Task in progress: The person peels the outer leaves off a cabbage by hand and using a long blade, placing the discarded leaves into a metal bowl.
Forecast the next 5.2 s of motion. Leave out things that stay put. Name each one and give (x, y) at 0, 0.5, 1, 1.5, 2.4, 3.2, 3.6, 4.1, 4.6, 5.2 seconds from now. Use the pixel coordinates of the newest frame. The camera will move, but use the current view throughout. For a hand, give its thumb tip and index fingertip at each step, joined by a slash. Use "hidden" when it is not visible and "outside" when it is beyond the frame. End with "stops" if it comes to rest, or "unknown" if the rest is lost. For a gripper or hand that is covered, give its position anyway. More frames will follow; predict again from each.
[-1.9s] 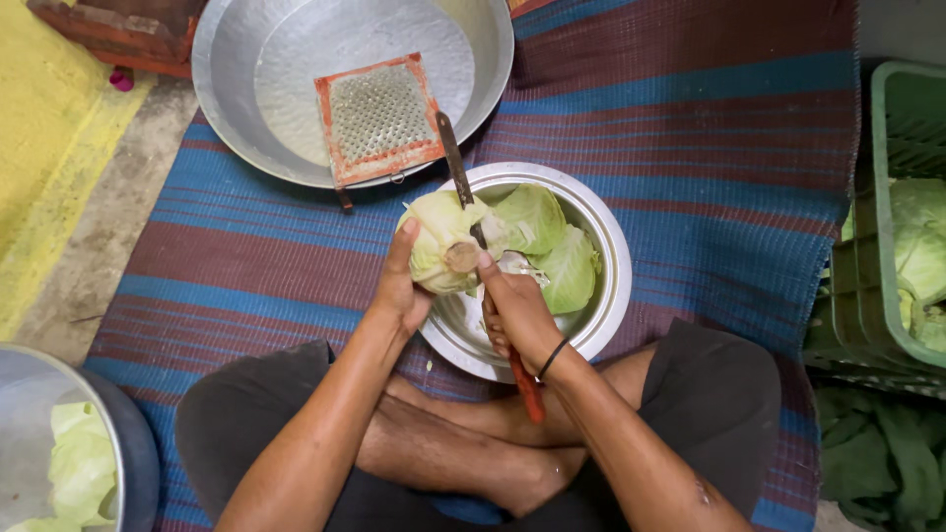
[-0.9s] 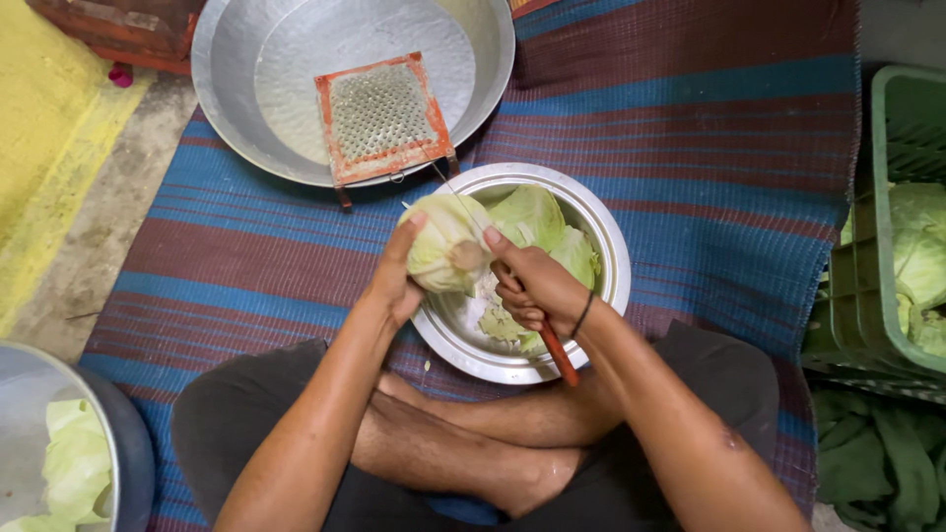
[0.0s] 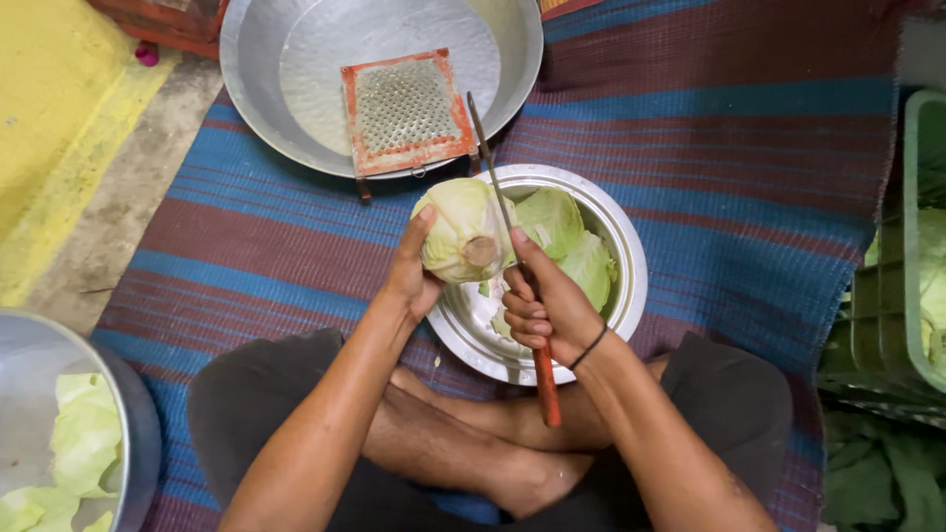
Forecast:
pale green cabbage head: (461, 229) (461, 235) (451, 233) (446, 228) (465, 233) (458, 240) (442, 225) (448, 228) (444, 215) (444, 217)
long knife with red handle: (516, 248) (508, 221) (497, 216) (491, 220) (505, 199) (501, 218) (496, 229) (503, 213) (533, 197) (526, 195)
left hand: (427, 210)/(460, 200) (438, 209)/(460, 201) (442, 205)/(443, 201) (442, 206)/(421, 201) (430, 202)/(466, 201) (438, 211)/(448, 209) (439, 211)/(410, 202) (454, 213)/(415, 201) (413, 202)/(414, 193) (361, 201)/(442, 179)
right hand: (519, 233)/(539, 296) (477, 268)/(533, 258) (475, 243)/(518, 255) (480, 231)/(511, 263) (480, 236)/(515, 234) (486, 233)/(518, 267) (483, 241)/(501, 269) (490, 235)/(514, 256) (529, 233)/(547, 250) (523, 227)/(534, 263)

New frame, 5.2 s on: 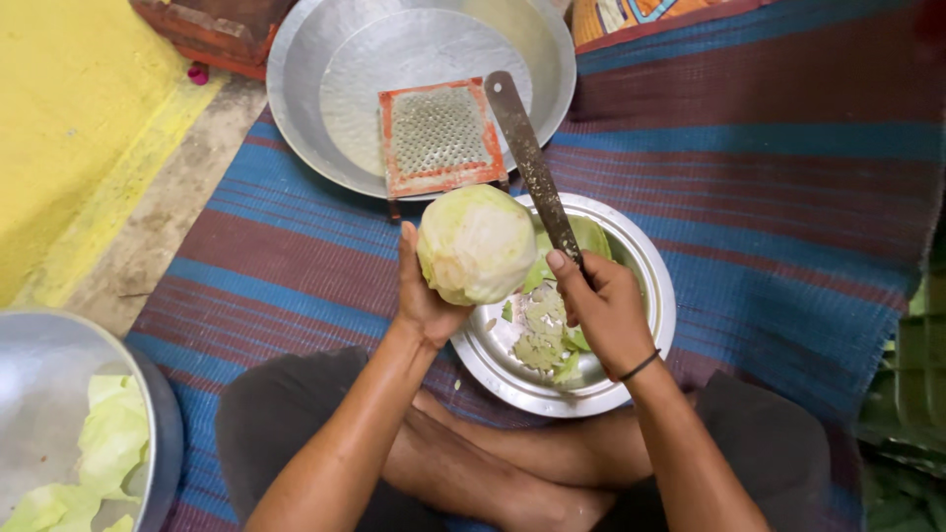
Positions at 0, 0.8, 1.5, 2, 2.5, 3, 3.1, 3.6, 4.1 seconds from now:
pale green cabbage head: (476, 244) (493, 270) (497, 263) (498, 262) (493, 258) (492, 259) (491, 259) (477, 252) (475, 250)
long knife with red handle: (559, 226) (529, 241) (529, 282) (581, 223) (554, 230) (555, 226) (556, 228) (526, 231) (608, 191)
left hand: (397, 226)/(475, 206) (446, 240)/(504, 230) (456, 228)/(504, 230) (450, 227)/(499, 223) (433, 222)/(498, 221) (432, 222)/(500, 220) (430, 223)/(496, 218) (413, 223)/(483, 210) (406, 222)/(482, 205)
right hand: (555, 258)/(564, 294) (535, 264)/(559, 306) (535, 301)/(564, 342) (577, 255)/(585, 303) (566, 256)/(576, 305) (561, 248)/(560, 297) (551, 257)/(555, 297) (532, 265)/(550, 317) (586, 213)/(615, 246)

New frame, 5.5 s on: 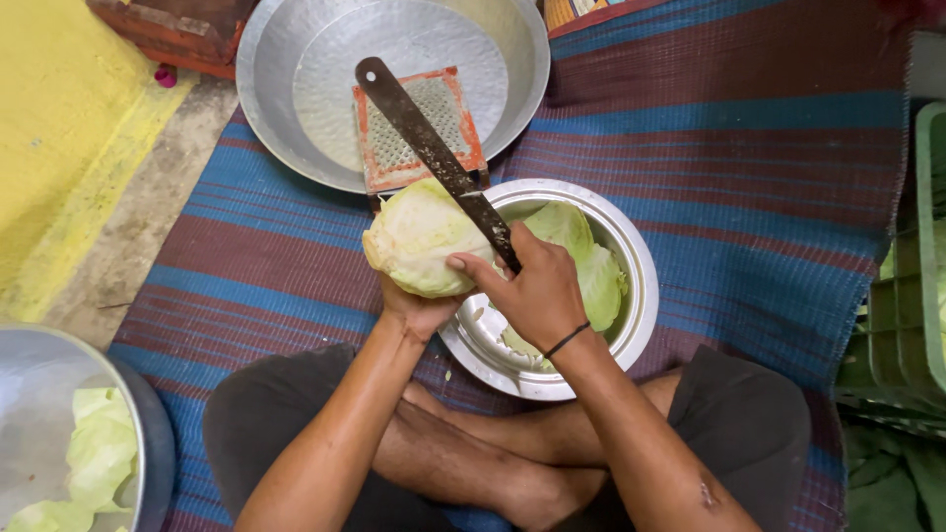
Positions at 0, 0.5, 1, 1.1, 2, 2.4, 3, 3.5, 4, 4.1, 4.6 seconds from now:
long knife with red handle: (477, 208) (462, 237) (541, 226) (520, 211) (517, 236) (553, 205) (485, 221) (501, 199) (568, 186) (568, 186) (506, 214)
left hand: (386, 220)/(448, 197) (394, 220)/(457, 202) (382, 216)/(463, 203) (378, 216)/(459, 198) (370, 222)/(451, 203) stops
right hand: (453, 262)/(499, 262) (465, 258)/(501, 303) (571, 215)/(548, 286) (524, 233)/(524, 282) (517, 250)/(531, 308) (535, 246)/(548, 267) (501, 265)/(510, 281) (478, 256)/(491, 266) (529, 251)/(554, 243) (536, 242)/(556, 254) (510, 261)/(527, 286)

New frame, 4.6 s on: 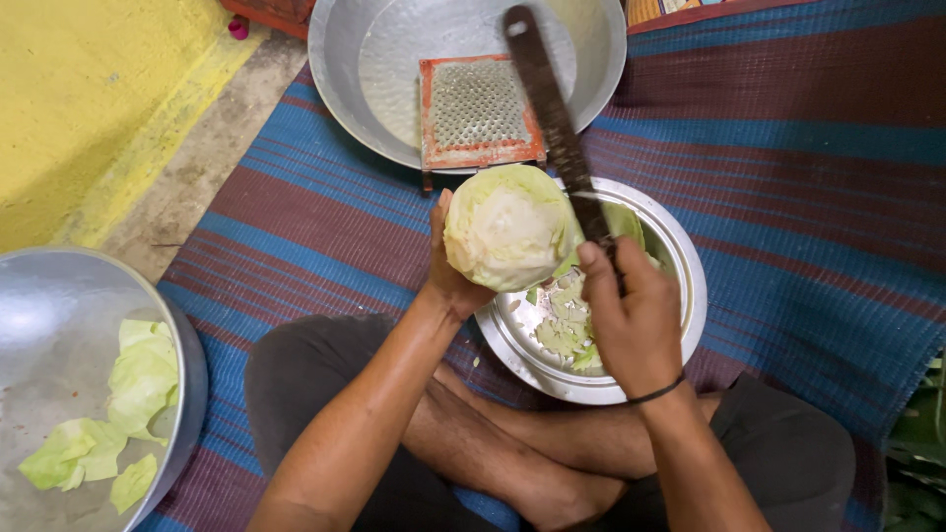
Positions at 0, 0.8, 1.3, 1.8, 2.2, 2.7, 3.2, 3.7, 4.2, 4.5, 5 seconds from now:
pale green cabbage head: (508, 228) (514, 218) (512, 217) (508, 210) (503, 206) stops
long knife with red handle: (582, 201) (567, 261) (543, 217) (533, 240) (521, 234) (536, 203) (534, 224) (532, 212) (549, 181) (540, 190) (525, 235)
left hand: (433, 192)/(524, 184) (451, 193)/(511, 180) (448, 192)/(501, 177) (442, 188)/(498, 174) (436, 187)/(491, 167) (434, 190)/(484, 171) stops
right hand: (581, 251)/(592, 279) (576, 290)/(569, 269) (578, 287)/(569, 265) (547, 286)/(547, 273) (538, 275)/(538, 260) (547, 285)/(546, 267) (542, 286)/(541, 260) (547, 260)/(548, 245) (555, 264)/(556, 252) (550, 269)/(548, 254) (543, 264)/(544, 248)

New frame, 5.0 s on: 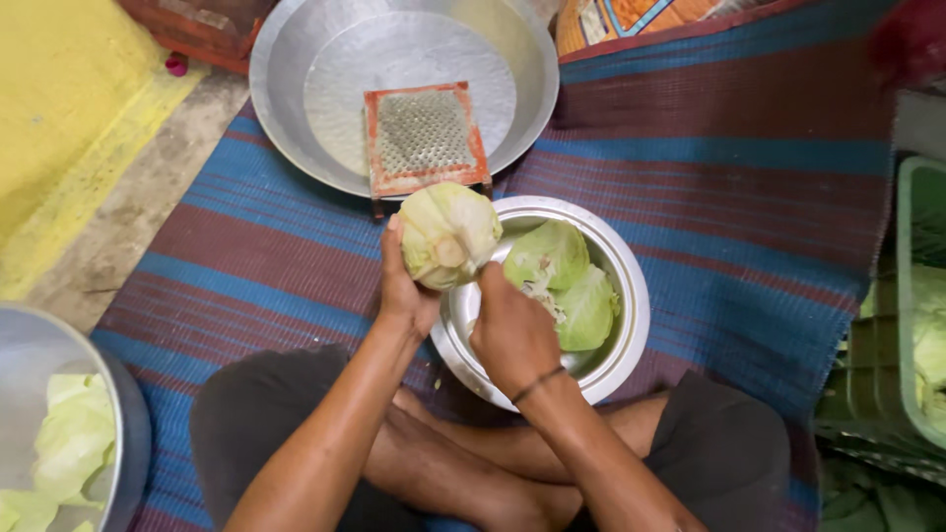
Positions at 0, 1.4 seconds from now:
long knife with red handle: (471, 259) (537, 246)
right hand: (490, 285)/(490, 271) (514, 269)/(506, 288)

